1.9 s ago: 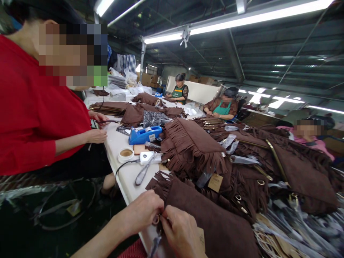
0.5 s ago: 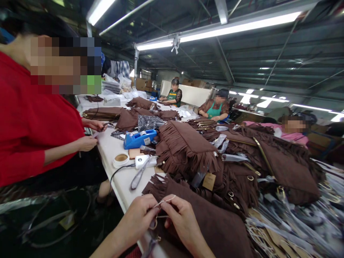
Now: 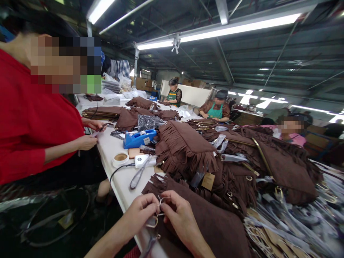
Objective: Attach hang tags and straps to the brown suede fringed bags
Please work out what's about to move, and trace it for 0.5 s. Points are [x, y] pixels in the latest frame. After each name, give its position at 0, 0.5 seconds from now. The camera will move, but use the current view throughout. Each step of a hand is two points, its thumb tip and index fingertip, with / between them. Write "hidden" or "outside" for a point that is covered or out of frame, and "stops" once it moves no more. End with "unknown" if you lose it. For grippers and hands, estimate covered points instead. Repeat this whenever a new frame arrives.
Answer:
left hand: [159, 205]/[157, 212] [153, 202]/[151, 204]
right hand: [163, 203]/[159, 201] [181, 246]/[168, 224]

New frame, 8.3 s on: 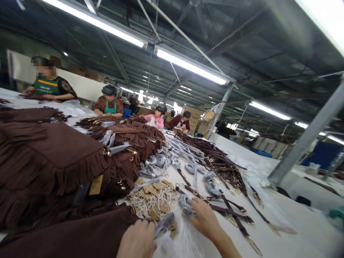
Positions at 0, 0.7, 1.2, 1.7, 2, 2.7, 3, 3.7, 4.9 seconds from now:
brown suede fringed bag: [75, 237] [81, 232] [84, 229] stops
coiled plastic-wrapped strap with gold clasps: [187, 206] [192, 208] [169, 240] [145, 238] [148, 250] [147, 249] [147, 248] [147, 242] [146, 235]
thin clear plastic loop fastener: hidden hidden hidden hidden hidden [202, 227] [208, 226] [199, 200] [179, 192]
right hand: [194, 215]/[186, 205] [194, 215]/[194, 215] [206, 190]/[207, 196] [201, 219]/[200, 226] [207, 229]/[209, 242] [200, 220]/[204, 228] [205, 222]/[211, 225] [199, 203]/[204, 209] [181, 192]/[183, 197]

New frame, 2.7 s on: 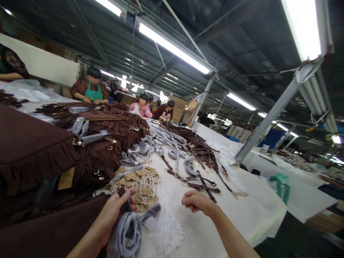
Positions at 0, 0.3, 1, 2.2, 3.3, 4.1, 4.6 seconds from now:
coiled plastic-wrapped strap with gold clasps: [126, 233] [126, 233] [126, 227] [126, 221] [130, 228] [133, 225] [119, 241]
thin clear plastic loop fastener: [181, 204] [186, 202] [179, 182] [158, 177] [138, 198] [130, 195] [116, 202]
left hand: [134, 190]/[134, 191] [130, 186]/[131, 189] [127, 186]/[130, 188] [129, 188]/[133, 184] [133, 197]/[134, 184] [129, 200]/[135, 200] [112, 198]/[114, 211]
right hand: [179, 199]/[183, 204] [183, 199]/[188, 202] [179, 185]/[183, 189] [160, 177]/[163, 181] [149, 199]/[147, 206] [138, 200]/[135, 207] [129, 203]/[119, 196]

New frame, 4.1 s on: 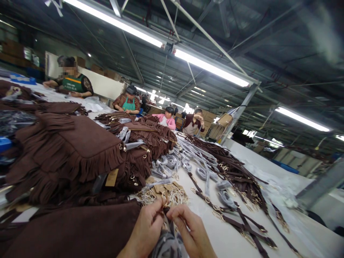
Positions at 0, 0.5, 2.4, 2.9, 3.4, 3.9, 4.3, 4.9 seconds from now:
brown suede fringed bag: [78, 232] [78, 232] outside [57, 255] [74, 257] [66, 241] [60, 244] [75, 230]
coiled plastic-wrapped strap with gold clasps: [168, 244] [161, 257] hidden outside [108, 245] outside [83, 247] hidden
thin clear plastic loop fastener: [165, 209] [156, 212] hidden hidden hidden hidden [99, 211] hidden
left hand: [163, 213]/[168, 216] [152, 206]/[153, 221] outside [58, 222]/[73, 223] [50, 231]/[54, 247] outside/[62, 255] [101, 251]/[122, 224] [101, 240]/[118, 215]
right hand: [175, 217]/[171, 224] [171, 218]/[161, 207] unknown

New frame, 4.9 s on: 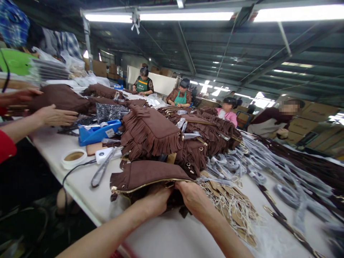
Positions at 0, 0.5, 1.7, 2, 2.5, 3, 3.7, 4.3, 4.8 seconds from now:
left hand: [167, 199]/[177, 188] [171, 201]/[176, 207] [169, 193]/[174, 194] [172, 195]/[177, 199] [175, 198]/[178, 200] [175, 196]/[177, 203] [171, 192]/[173, 198] [171, 190]/[173, 195] [171, 190]/[173, 194]
right hand: [179, 185]/[174, 188] [179, 181]/[176, 188] [179, 188]/[183, 195] [181, 172]/[179, 181] [181, 173]/[181, 184] [178, 183]/[173, 189] [182, 184]/[178, 192] [184, 187]/[175, 189] [189, 186]/[179, 191]

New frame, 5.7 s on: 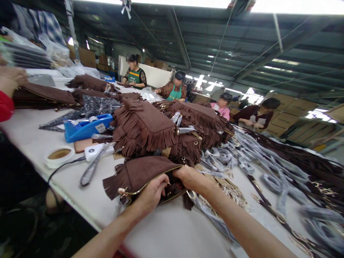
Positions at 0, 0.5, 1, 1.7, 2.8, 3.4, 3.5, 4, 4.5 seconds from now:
left hand: [167, 184]/[167, 188] [167, 184]/[172, 186] [172, 186]/[176, 191] [178, 178]/[182, 179] [181, 184]/[180, 189] [178, 184]/[177, 189] [178, 184]/[178, 189] [176, 182]/[176, 189] [164, 199]/[179, 191]
right hand: [178, 176]/[167, 179] [175, 183]/[167, 185] [175, 184]/[170, 188] [184, 179]/[186, 173] [182, 182]/[180, 185] [181, 185]/[177, 190] [180, 184]/[177, 187] [180, 185]/[175, 188] [179, 189]/[171, 183]

